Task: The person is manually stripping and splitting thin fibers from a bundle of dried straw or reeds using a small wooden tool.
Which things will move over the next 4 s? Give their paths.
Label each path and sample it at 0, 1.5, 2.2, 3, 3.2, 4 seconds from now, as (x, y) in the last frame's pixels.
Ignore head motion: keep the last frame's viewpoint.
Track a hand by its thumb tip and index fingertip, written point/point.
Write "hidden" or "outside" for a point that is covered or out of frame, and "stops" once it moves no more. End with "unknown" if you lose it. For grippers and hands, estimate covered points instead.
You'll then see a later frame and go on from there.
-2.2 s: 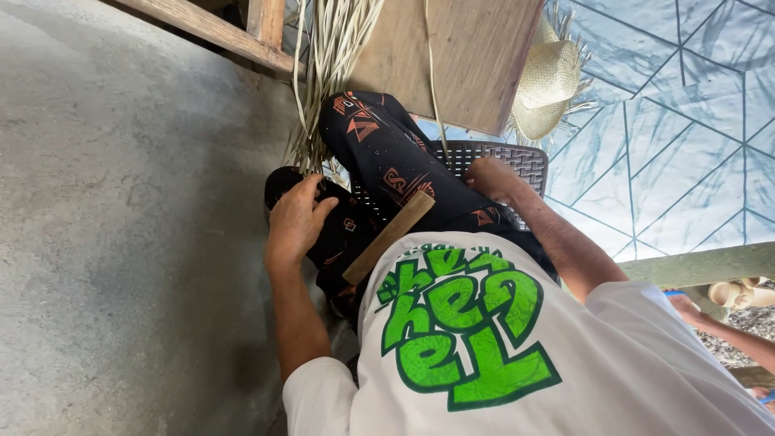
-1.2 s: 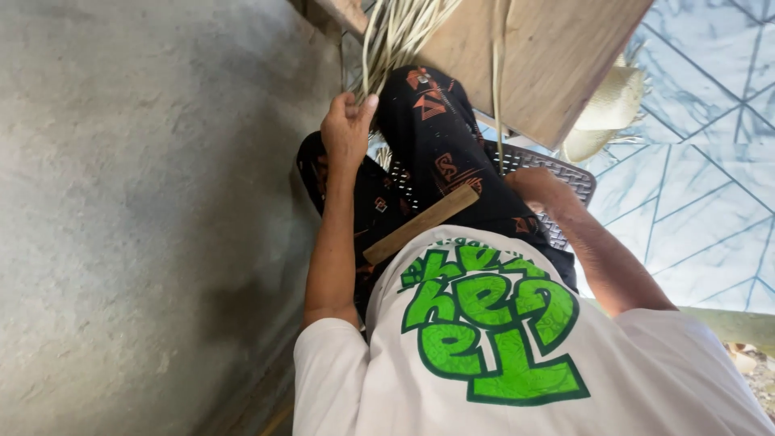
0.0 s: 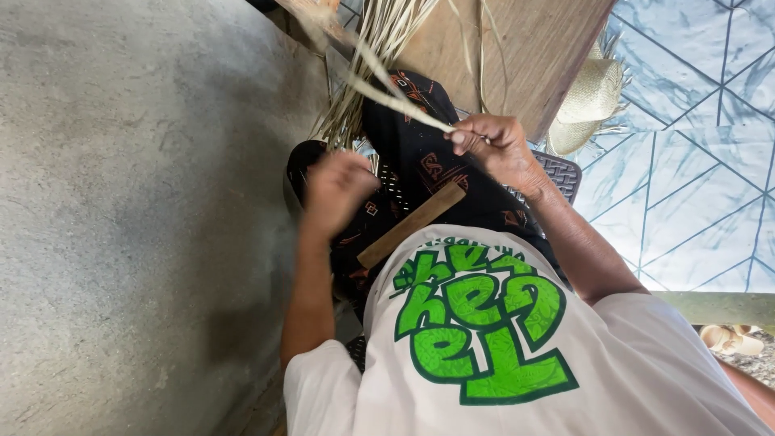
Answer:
flat wooden scraper stick: (412, 225) (424, 108) (395, 127) (288, 125) (290, 129) (459, 161)
long dried straw strip: (394, 99) (440, 152) (409, 181) (352, 145) (353, 150) (397, 140)
left hand: (378, 176)/(371, 162) (439, 115)/(427, 125) (426, 142)/(412, 143) (306, 103)/(317, 111) (309, 108)/(316, 116) (485, 160)/(456, 174)
right hand: (451, 136)/(445, 142) (449, 164)/(450, 176) (425, 115)/(432, 83) (441, 193)/(432, 189) (440, 191)/(437, 189) (457, 176)/(474, 187)

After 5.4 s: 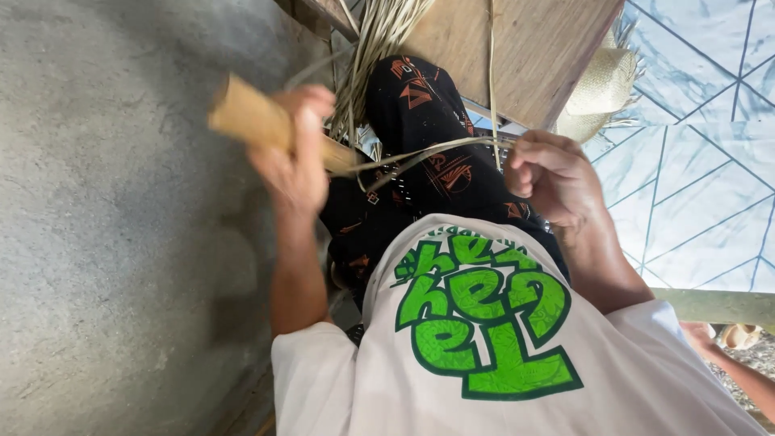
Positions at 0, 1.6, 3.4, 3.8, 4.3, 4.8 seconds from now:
flat wooden scraper stick: (288, 133) (427, 156) (424, 95) (502, 98) (459, 171) (489, 157)
long dried straw strip: (412, 157) (451, 181) (453, 110) (522, 126) (375, 188) (397, 175)
left hand: (307, 108)/(326, 109) (455, 150)/(455, 167) (447, 73)/(449, 82) (532, 90)/(511, 117) (484, 160)/(458, 188) (517, 145)/(484, 175)
right hand: (520, 148)/(514, 161) (541, 145)/(528, 147) unknown

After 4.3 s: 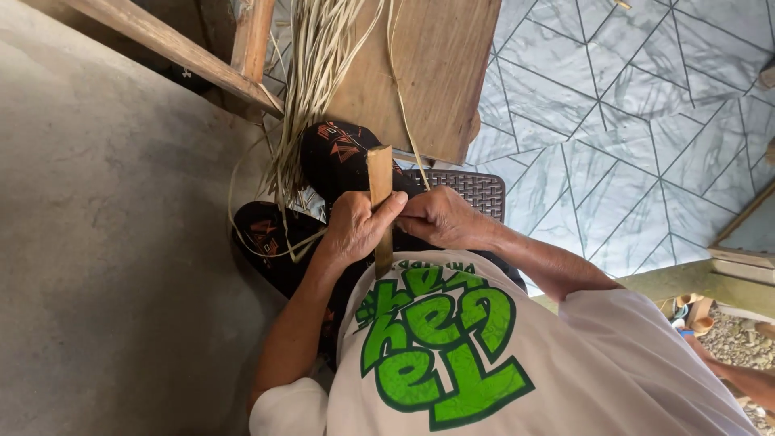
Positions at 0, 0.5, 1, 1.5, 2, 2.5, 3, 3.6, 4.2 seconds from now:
flat wooden scraper stick: (381, 208) (404, 191) (347, 165) (351, 247) (362, 244) (297, 184) (368, 216) (421, 193) (356, 168)
long dried straw strip: (309, 240) (326, 223) (409, 186) (395, 190) (309, 218) (366, 198) (398, 224) (339, 194) (390, 186)
left hand: (400, 194)/(386, 225) (423, 176)/(405, 208) (363, 148)/(362, 164) (382, 225)/(386, 212) (383, 207)/(389, 199) (308, 164)/(322, 173) (387, 209)/(388, 210) (436, 189)/(423, 202) (373, 148)/(369, 176)
right hand: (397, 225)/(401, 228) (414, 217)/(418, 229) (501, 206)/(495, 208) (416, 195)/(409, 205) (388, 203)/(392, 220) (399, 213)/(401, 232) (404, 229)/(407, 232) (428, 225)/(440, 236) (560, 211)/(535, 218)

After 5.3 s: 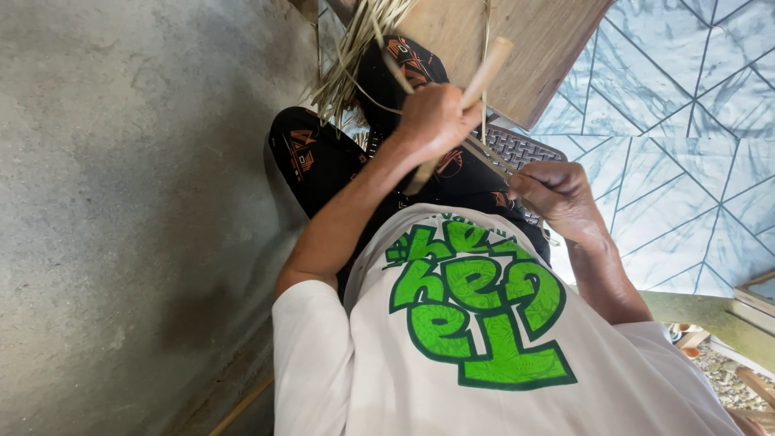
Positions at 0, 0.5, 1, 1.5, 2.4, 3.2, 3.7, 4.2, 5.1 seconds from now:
flat wooden scraper stick: (463, 109) (356, 67) (461, 195) (439, 142) (491, 153) (400, 92) (470, 132) (434, 119) (457, 173)
long dried straw strip: (484, 155) (434, 142) (414, 111) (393, 105) (399, 130) (475, 138) (405, 106) (452, 159) (392, 130)
left hand: (480, 106)/(462, 125) (376, 67)/(358, 97) (494, 164)/(492, 162) (465, 121)/(459, 130) (513, 159)/(473, 174) (422, 79)/(406, 102) (487, 131)/(466, 138) (452, 115)/(436, 125) (480, 162)/(475, 148)
right hand: (508, 179)/(511, 204) (524, 190)/(523, 209) (489, 158)/(486, 171) (475, 150)/(473, 166) (476, 184)/(490, 194) (557, 180)/(563, 172) (457, 157)/(459, 172) (468, 173)/(468, 191) (475, 157)/(483, 165)

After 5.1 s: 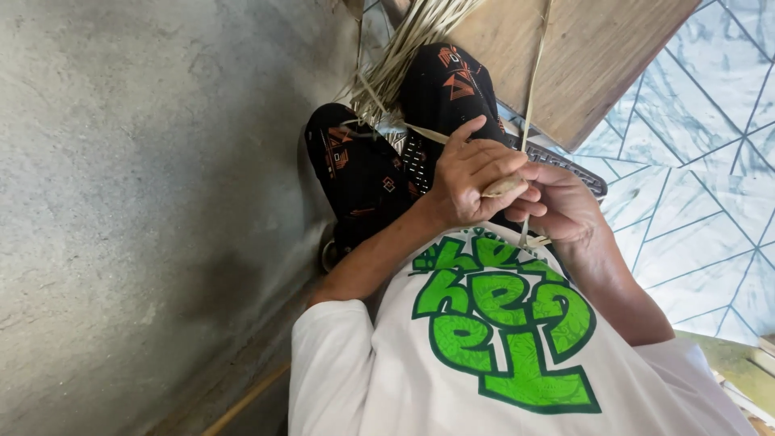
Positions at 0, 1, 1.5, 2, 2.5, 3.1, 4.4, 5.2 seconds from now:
flat wooden scraper stick: (500, 188) (310, 343) (496, 358) (510, 235) (519, 161) (414, 79) (429, 86) (498, 188)
long dried straw strip: (436, 136) (472, 139) (468, 141) (474, 141) (445, 124) (490, 152) (469, 151) (463, 117)
left hand: (526, 180)/(521, 164) (387, 261)/(416, 272) (483, 415)/(504, 379) (478, 268)/(467, 249) (541, 166)/(513, 165) (434, 75)/(425, 99) (446, 75)/(430, 95) (520, 161)/(511, 158)
right hand: (516, 172)/(523, 181) (506, 182)/(503, 201) (503, 184)/(498, 198) (504, 181)/(502, 196) (503, 181)/(515, 198) (562, 203)/(553, 211) (500, 185)/(497, 203) (507, 166)/(511, 181)

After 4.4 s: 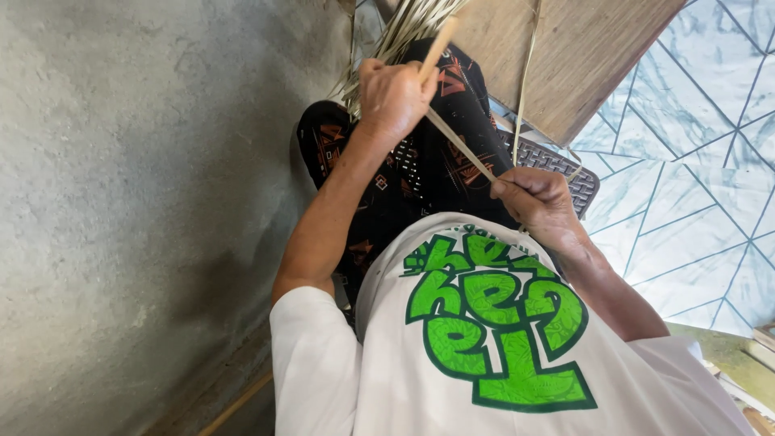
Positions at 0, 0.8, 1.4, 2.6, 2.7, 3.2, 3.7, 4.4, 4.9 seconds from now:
flat wooden scraper stick: (421, 82) (497, 184) (382, 58) (383, 60) (324, 54) (415, 208) (507, 187) (336, 77) (448, 197)
long dried straw strip: (463, 148) (456, 114) (456, 134) (460, 155) (485, 143) (500, 109) (487, 101) (509, 138) (470, 143)
left hand: (439, 71)/(423, 92) (513, 158)/(504, 155) (398, 34)/(392, 80) (390, 53)/(377, 74) (346, 39)/(348, 65) (477, 167)/(482, 161) (525, 156)/(513, 159) (354, 69)/(343, 93) (471, 179)/(457, 161)
right hand: (493, 183)/(490, 201) (500, 163)/(504, 178) (498, 178)/(494, 196) (496, 176)/(495, 190) (519, 175)/(515, 187) (524, 143)/(517, 152) (515, 152)/(515, 170) (537, 178)/(531, 185) (489, 172)/(492, 168)

